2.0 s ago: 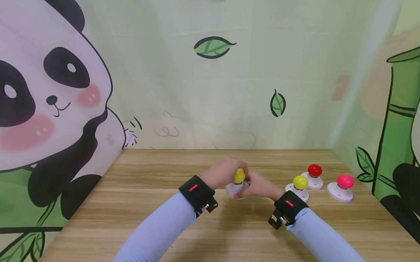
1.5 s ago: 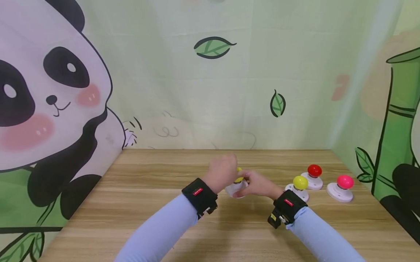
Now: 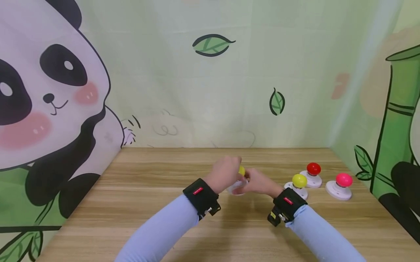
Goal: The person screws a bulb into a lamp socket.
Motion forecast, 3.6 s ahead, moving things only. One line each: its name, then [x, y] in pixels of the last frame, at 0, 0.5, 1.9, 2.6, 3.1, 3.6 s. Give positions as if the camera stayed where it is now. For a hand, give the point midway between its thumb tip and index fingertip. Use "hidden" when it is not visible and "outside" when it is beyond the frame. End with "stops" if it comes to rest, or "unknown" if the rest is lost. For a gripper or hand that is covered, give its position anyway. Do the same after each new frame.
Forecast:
yellow light bulb: [241, 172] [239, 172] [237, 174] [240, 173] [246, 156] [254, 159]
white lamp socket: [236, 187] [235, 187] [236, 187] [239, 186] [243, 168] [252, 170]
left hand: [237, 171] [234, 171] [207, 149] [180, 173] stops
right hand: [229, 181] [226, 182] [230, 183] [232, 182] [235, 164] [245, 165]

